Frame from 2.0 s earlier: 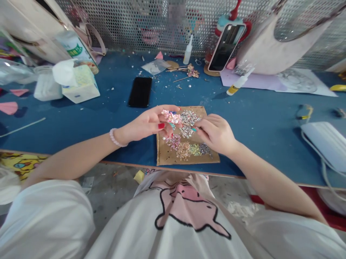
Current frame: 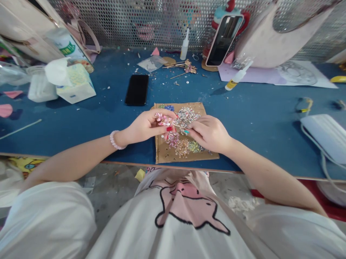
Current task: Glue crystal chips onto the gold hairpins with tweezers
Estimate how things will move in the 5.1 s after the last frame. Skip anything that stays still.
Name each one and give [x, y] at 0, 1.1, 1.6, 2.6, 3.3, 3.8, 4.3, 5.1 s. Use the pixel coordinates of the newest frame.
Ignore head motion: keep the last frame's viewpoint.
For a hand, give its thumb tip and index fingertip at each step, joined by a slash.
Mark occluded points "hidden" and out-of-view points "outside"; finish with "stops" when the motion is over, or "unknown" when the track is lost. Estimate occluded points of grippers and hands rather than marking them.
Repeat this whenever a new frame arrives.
gold hairpin with pink crystal flower: [168, 122] [167, 124] [162, 113] [164, 119] [173, 132] stops
left hand: [172, 130]/[175, 120] [173, 131]/[173, 122] [165, 112]/[168, 109] [170, 111]/[166, 127] [171, 135]/[173, 137] [170, 134]/[171, 137] [171, 135]/[173, 139] [171, 136]/[174, 141]
right hand: [187, 129]/[189, 133] [188, 131]/[183, 133] [186, 136]/[184, 137] [183, 136]/[186, 137] [188, 128]/[184, 131] stops

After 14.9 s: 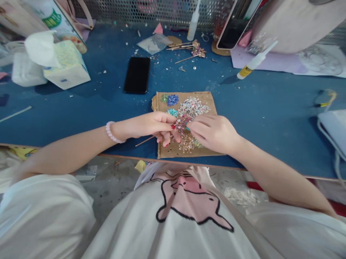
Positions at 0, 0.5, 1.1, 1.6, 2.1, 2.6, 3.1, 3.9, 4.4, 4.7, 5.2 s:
right hand: [192, 125]/[191, 131] [192, 126]/[191, 131] [191, 129]/[190, 133] [189, 132]/[190, 136] [192, 126]/[190, 130] stops

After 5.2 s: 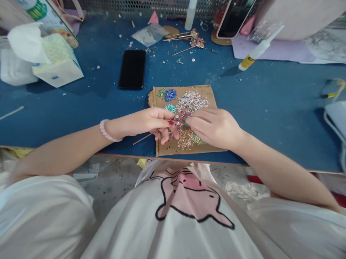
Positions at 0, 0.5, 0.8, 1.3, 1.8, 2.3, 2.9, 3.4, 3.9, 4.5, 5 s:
gold hairpin with pink crystal flower: [175, 121] [175, 121] [175, 122] [176, 122] [175, 122] [175, 121] [172, 106] [170, 101] [172, 105] stops
metal tweezers: hidden hidden hidden hidden hidden hidden [191, 118] [196, 111] [199, 111] [198, 116] [196, 119]
left hand: [174, 127]/[176, 130] [175, 128]/[175, 130] [175, 127]/[178, 131] [177, 129]/[175, 130] [174, 128]/[180, 132] [174, 126]/[179, 131] [171, 112]/[178, 113] [169, 108]/[174, 110] [170, 113]/[173, 114] [171, 115]/[169, 117] [169, 115]/[171, 117]
right hand: [192, 121]/[190, 126] [193, 120]/[190, 125] [192, 122]/[189, 127] [192, 123]/[188, 128] [192, 122]/[190, 126] [193, 122]/[190, 127] [195, 119]/[190, 121] [194, 115]/[193, 117] [192, 115]/[194, 117] [190, 119]/[189, 119] [187, 124]/[187, 124]

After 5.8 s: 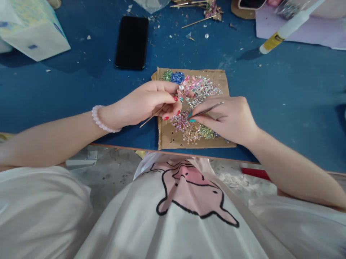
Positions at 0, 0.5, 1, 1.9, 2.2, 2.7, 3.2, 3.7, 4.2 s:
metal tweezers: [205, 111] [204, 114] [201, 113] [199, 112] [200, 112] [200, 114] [203, 113] [202, 116] [202, 117]
left hand: [176, 102]/[194, 99] [176, 102]/[192, 100] [175, 102]/[183, 104] [175, 102]/[186, 104] [175, 102]/[191, 98] [175, 101]/[192, 93] [176, 102]/[194, 97] stops
right hand: [190, 117]/[191, 120] [189, 118]/[190, 121] [188, 117]/[188, 122] [185, 118]/[184, 119] [187, 118]/[187, 119] [187, 121]/[186, 124] [190, 118]/[189, 122] [188, 121]/[189, 128] [188, 121]/[188, 127]

